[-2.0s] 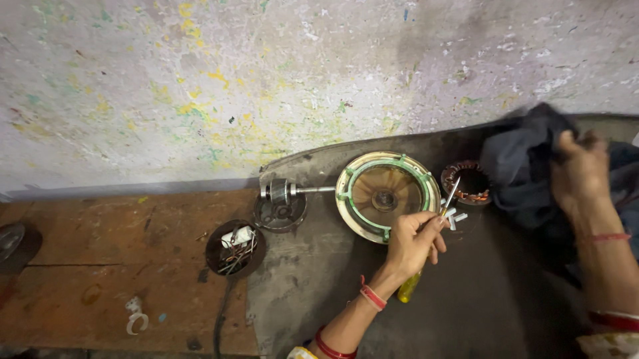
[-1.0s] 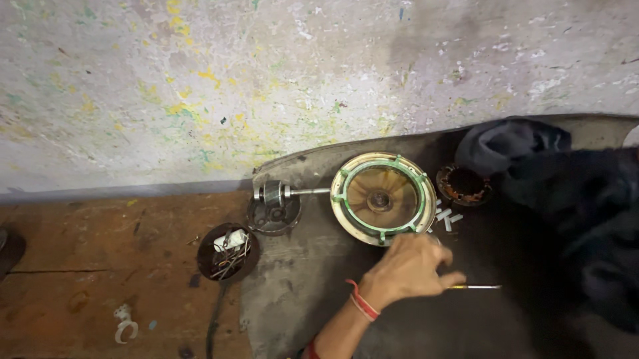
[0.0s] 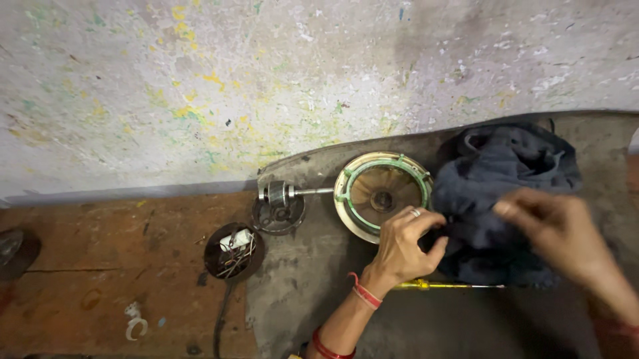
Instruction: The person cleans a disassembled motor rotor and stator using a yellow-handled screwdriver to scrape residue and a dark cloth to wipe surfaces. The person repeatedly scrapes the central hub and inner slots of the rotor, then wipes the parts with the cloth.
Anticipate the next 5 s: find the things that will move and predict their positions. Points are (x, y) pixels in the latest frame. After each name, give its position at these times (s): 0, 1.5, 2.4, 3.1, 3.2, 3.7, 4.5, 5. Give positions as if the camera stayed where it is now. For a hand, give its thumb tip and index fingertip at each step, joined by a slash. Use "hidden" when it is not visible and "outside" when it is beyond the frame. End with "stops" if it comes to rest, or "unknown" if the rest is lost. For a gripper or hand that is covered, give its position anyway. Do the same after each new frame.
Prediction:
dark blue cloth: (506, 199) (501, 197) (492, 198) (487, 197) (488, 197) (492, 203) (492, 195) (486, 194)
round cream and green motor housing: (383, 197) (385, 196) (383, 189) (378, 182) stops
left hand: (448, 237)/(443, 217) (351, 189)/(335, 208) (359, 185)/(348, 168) (360, 187)/(342, 158) (359, 188)/(344, 158) (355, 192)/(342, 159) (358, 192)/(343, 158) (362, 195)/(350, 161)
right hand: (504, 210)/(504, 209) (419, 156)/(431, 138) (419, 166)/(419, 156) (378, 198)/(385, 171) (376, 200)/(382, 173) (384, 184)/(392, 173) (386, 196)/(378, 186) (383, 180)/(388, 182)

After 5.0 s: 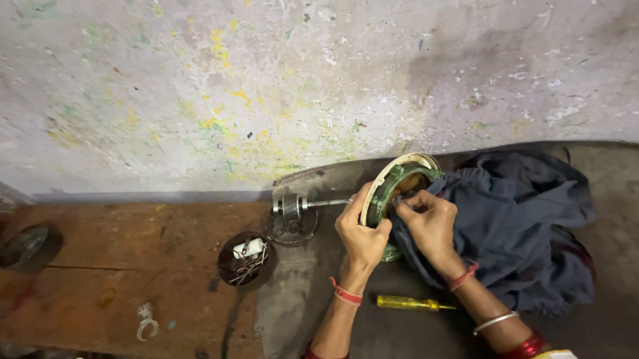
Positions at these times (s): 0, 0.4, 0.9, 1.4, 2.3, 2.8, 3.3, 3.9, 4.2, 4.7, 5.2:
dark blue cloth: (507, 224) (511, 226) (507, 230) (501, 231) (538, 226) (521, 229) (509, 230) (514, 225) (509, 226) stops
right hand: (402, 202)/(407, 204) (418, 213)/(423, 216) (441, 235)/(456, 247) (431, 253)/(430, 264) (609, 154)/(610, 165) (460, 183)/(464, 183) (401, 240)/(399, 207) (408, 217)/(398, 198) (397, 223)/(397, 208) (397, 201)/(414, 201) (391, 206)/(404, 210)

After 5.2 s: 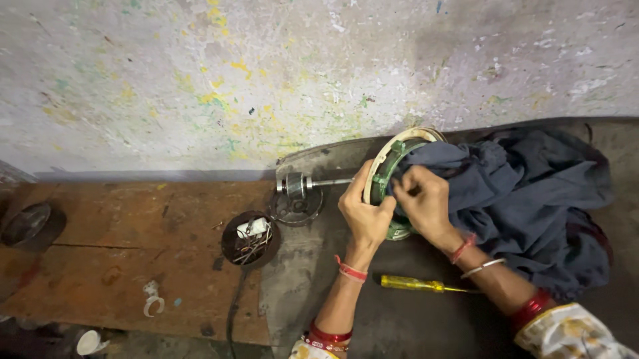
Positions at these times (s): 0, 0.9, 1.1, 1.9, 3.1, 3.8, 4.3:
right hand: (395, 185)/(409, 189) (566, 151)/(579, 140) (518, 165)/(542, 153) (425, 198)/(416, 187) (454, 158)/(427, 168) (421, 187)/(409, 171) (414, 178)/(399, 166)

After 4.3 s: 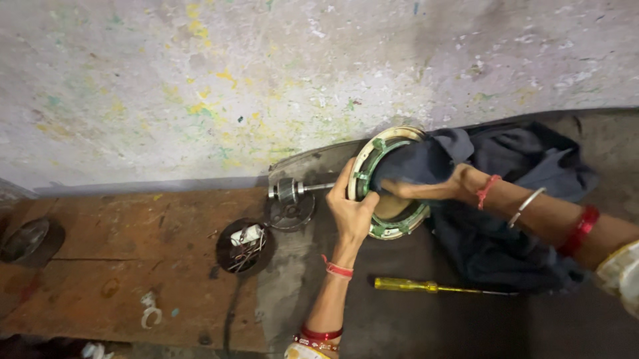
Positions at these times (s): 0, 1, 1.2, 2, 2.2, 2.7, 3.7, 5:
dark blue cloth: (499, 199) (507, 197) (513, 201) (530, 202) (529, 200) (531, 197) (546, 203) (550, 202)
right hand: (403, 178)/(388, 167) (407, 195)/(399, 177) (431, 204)/(430, 204) (435, 217)/(434, 200) (407, 223)/(406, 191) (407, 223)/(415, 189) (406, 227)/(414, 189) (385, 220)/(386, 179)

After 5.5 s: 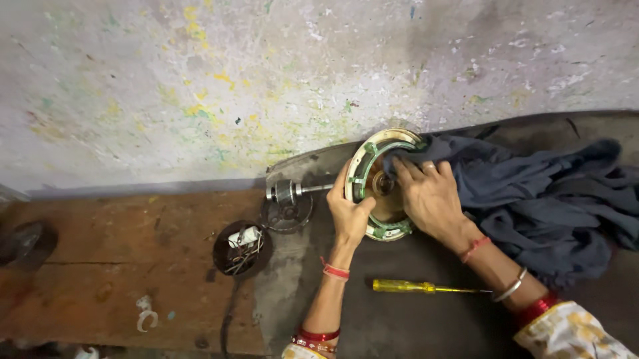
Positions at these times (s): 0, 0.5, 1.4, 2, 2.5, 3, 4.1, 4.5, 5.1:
yellow-handled screwdriver: (430, 287) (430, 287) (430, 287) (430, 287) (430, 287) (499, 190) (414, 229) stops
dark blue cloth: (534, 204) (526, 202) (531, 201) (557, 192) stops
left hand: (370, 198)/(353, 160) (359, 179)/(359, 160) (369, 180)/(361, 158) (371, 191)/(363, 160) (371, 195)/(362, 158) (369, 197)/(361, 159) (357, 193)/(351, 170) stops
right hand: (403, 188)/(397, 159) (399, 220)/(391, 215) (406, 201)/(402, 194) (603, 188)/(608, 183) (441, 295)/(437, 271) (473, 196)/(480, 193) (395, 216)/(402, 211) (394, 214)/(402, 212) (395, 210)/(402, 208)

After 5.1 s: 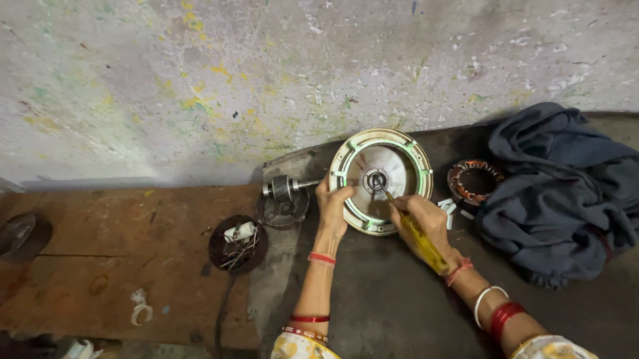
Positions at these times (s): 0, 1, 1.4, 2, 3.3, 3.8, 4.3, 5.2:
yellow-handled screwdriver: (410, 223) (415, 221) (421, 218) (423, 224) (421, 225) (431, 219) (444, 218) (433, 226)
round cream and green motor housing: (380, 182) (381, 183) (383, 181) (385, 180) (389, 182) stops
left hand: (351, 190)/(348, 168) (353, 191)/(348, 165) (356, 190)/(350, 162) (356, 192)/(353, 162) (359, 199)/(355, 158) stops
right hand: (392, 208)/(399, 205) (396, 205)/(403, 203) (401, 201)/(408, 200) (399, 208)/(404, 206) (402, 209)/(405, 202) (413, 203)/(414, 197) (414, 198)/(411, 200) (410, 198)/(411, 195)

